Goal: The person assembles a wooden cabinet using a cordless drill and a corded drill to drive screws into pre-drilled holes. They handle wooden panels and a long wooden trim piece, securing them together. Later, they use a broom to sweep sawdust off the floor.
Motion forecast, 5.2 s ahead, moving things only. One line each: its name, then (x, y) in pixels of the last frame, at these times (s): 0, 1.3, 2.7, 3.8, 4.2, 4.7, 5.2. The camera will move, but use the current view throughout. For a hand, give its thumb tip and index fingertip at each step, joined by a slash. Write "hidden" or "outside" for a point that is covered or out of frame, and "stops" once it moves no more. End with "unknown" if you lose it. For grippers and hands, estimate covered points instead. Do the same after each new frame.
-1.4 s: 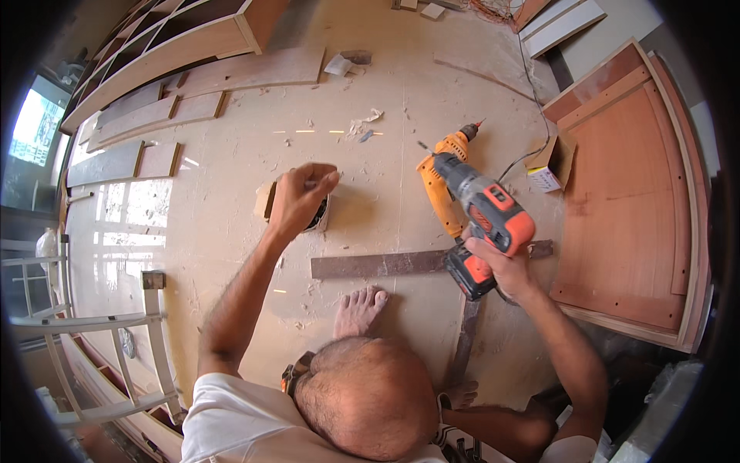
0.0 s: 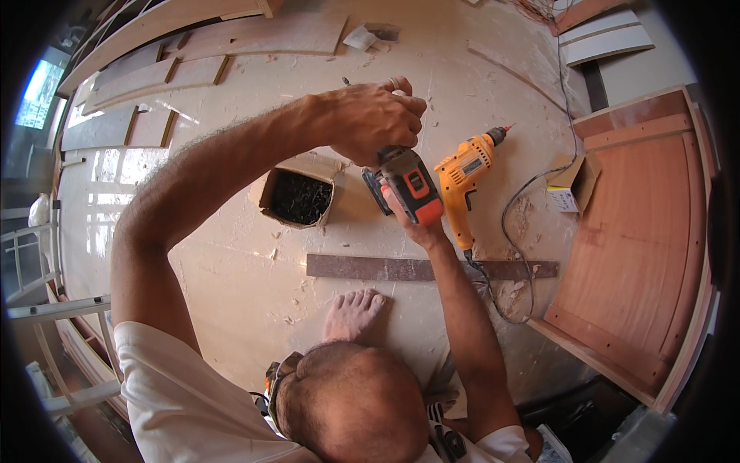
red and black cordless drill: (407, 189) (389, 171) stops
orange corded drill: (465, 169) (483, 162) (505, 416) (510, 389) (510, 383) (510, 383) (506, 378)
left hand: (381, 157)/(395, 149) (372, 193)/(407, 166) (573, 339)/(578, 326) (576, 344)/(585, 334) stops
right hand: (387, 195)/(391, 194) (453, 194)/(501, 176) (475, 432)/(494, 413) (497, 404)/(499, 385) (496, 399)/(498, 379) (497, 399)/(498, 378) (492, 396)/(493, 374)

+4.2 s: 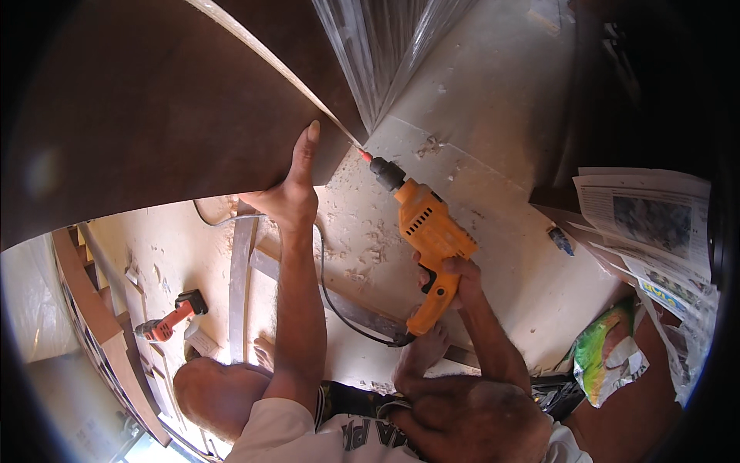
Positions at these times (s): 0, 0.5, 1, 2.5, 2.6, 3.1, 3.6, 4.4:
orange corded drill: (430, 229) (431, 228) (425, 229) (418, 222) (418, 220) (452, 269) (273, 297) (269, 272)
yellow cardboard screw box: (186, 105) (186, 105) (186, 105) (186, 105) (186, 105) (186, 105) (186, 105) (183, 179)
left hand: (310, 125)/(277, 119) (310, 124)/(288, 119) (315, 129)/(281, 120) (315, 127)/(285, 119) (314, 125)/(288, 118) (327, 129)/(300, 109) (155, 184)/(149, 165) (173, 179)/(186, 155)
right hand: (447, 264)/(425, 239) (449, 261)/(425, 237) (443, 264)/(417, 241) (431, 254)/(410, 231) (433, 254)/(412, 230) (477, 295)/(449, 276) (322, 330)/(280, 284) (308, 302)/(264, 281)

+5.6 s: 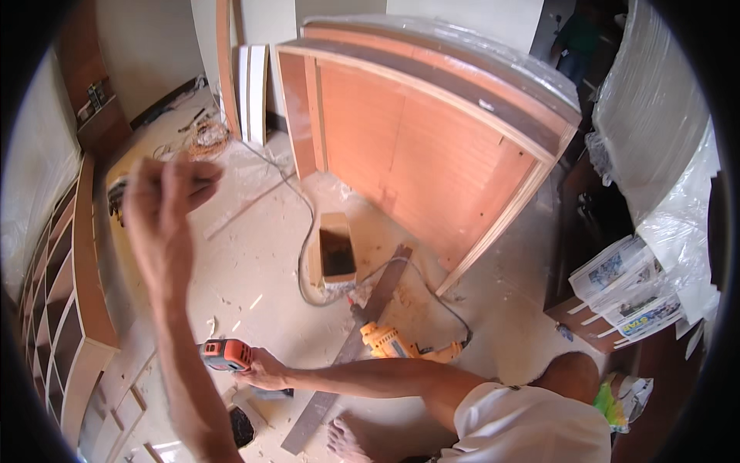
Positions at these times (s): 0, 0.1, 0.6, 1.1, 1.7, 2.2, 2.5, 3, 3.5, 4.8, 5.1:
red and black cordless drill: (229, 355) (251, 341) (538, 328) (544, 328) (522, 350) (515, 340) (503, 335) (497, 333) (495, 332) (491, 327) (491, 322)
black screw: hidden hidden hidden (518, 254) (477, 311) (475, 300) (468, 291) (460, 288) (461, 288) (458, 276) (459, 274)
left hand: (191, 152)/(201, 172) (114, 135)/(126, 164) (455, 219)/(455, 212) (513, 245)/(511, 241) (476, 309)/(470, 307) (473, 290)/(468, 295) (465, 283)/(469, 287) (459, 279)/(461, 282) (460, 275)/(461, 281) (465, 256)/(460, 249) (465, 257)/(460, 250)
right hand: (240, 377)/(233, 367) (265, 377)/(263, 371) (510, 357)/(510, 354) (532, 345)/(536, 348) (519, 362)/(510, 353) (511, 349)/(499, 346) (497, 340)/(487, 336) (490, 336)/(483, 333) (488, 335)/(482, 332) (484, 332)/(481, 330) (484, 326)/(481, 326)

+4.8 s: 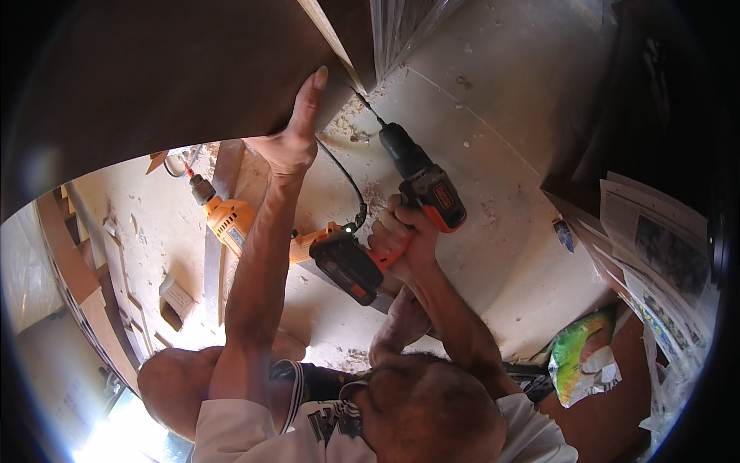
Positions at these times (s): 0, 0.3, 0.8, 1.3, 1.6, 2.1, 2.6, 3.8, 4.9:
red and black cordless drill: (421, 200) (421, 190) (425, 196) (413, 213) (415, 242) (420, 254) (421, 253) (483, 319) (574, 310)
left hand: (322, 77)/(304, 64) (323, 77)/(306, 65) (322, 75)/(307, 64) (323, 79)/(307, 66) (327, 71)/(310, 56) (328, 73)/(310, 57) (328, 71)/(311, 53) (129, 196)/(130, 180) (186, 262)/(187, 244)
right hand: (400, 210)/(396, 205) (398, 201)/(394, 199) (396, 196)/(391, 194) (397, 194)/(392, 190) (399, 191)/(393, 188) (400, 188)/(396, 186) (400, 187)/(401, 192) (512, 226)/(537, 215) (266, 260)/(221, 231)

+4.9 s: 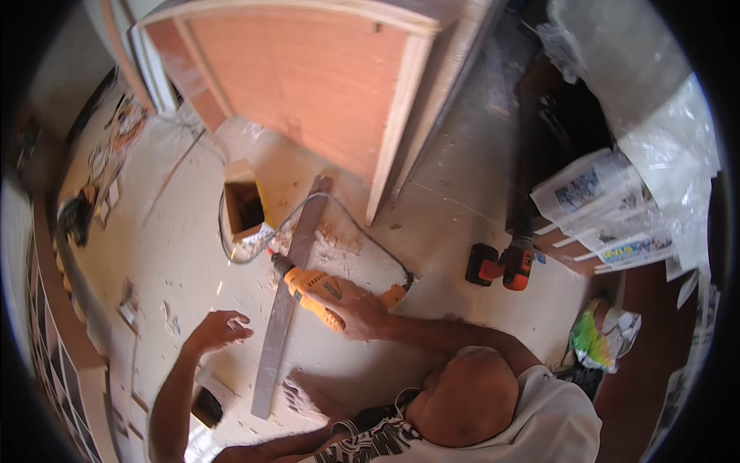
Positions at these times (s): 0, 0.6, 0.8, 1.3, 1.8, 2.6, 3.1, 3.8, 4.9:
orange corded drill: (325, 295) (475, 297) (508, 272) (498, 235) (494, 226) (490, 228) (483, 229) (480, 219) (377, 305)
left hand: (250, 334)/(245, 324) (440, 297)/(442, 279) (478, 283)/(472, 252) (410, 133)/(377, 108) (406, 119)/(389, 112) (409, 118)/(387, 108) (407, 122)/(389, 111) (407, 125)/(395, 110) (220, 212)/(218, 211)
right hand: (337, 322)/(309, 289) (472, 351)/(480, 279) (507, 324)/(508, 266) (498, 276)/(508, 225) (500, 267)/(502, 218) (500, 265)/(494, 220) (490, 277)/(493, 228) (483, 269)/(489, 216) (405, 319)/(390, 287)

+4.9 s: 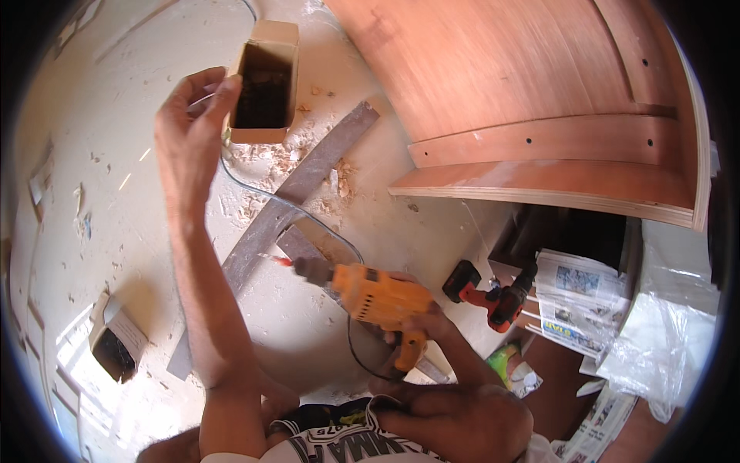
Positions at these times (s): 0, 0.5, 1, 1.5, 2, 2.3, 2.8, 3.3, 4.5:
red and black cordless drill: (502, 301) (502, 301) (502, 301) (502, 301) (495, 289) (508, 317) (515, 313) (509, 288) (510, 287)
orange corded drill: (379, 299) (307, 290) (295, 285) (315, 295) stops
black screw: hidden hidden hidden hidden (505, 280) (504, 238) (499, 255) (515, 199) (522, 196)
left hand: (235, 80)/(223, 75) (240, 81)/(243, 68) (262, 77)/(267, 74) (238, 23)/(238, 29) (508, 271)/(507, 271) (503, 235)/(504, 223) (504, 248)/(508, 221) (524, 179)/(523, 182) (526, 181)/(529, 184)
right hand: (407, 327)/(390, 276) (335, 310)/(305, 268) (313, 285)/(285, 278) (422, 320)/(423, 314) (465, 281)/(473, 279) (466, 324)/(474, 316) (476, 323)/(482, 311) (457, 289)/(464, 283) (467, 288)/(468, 286)

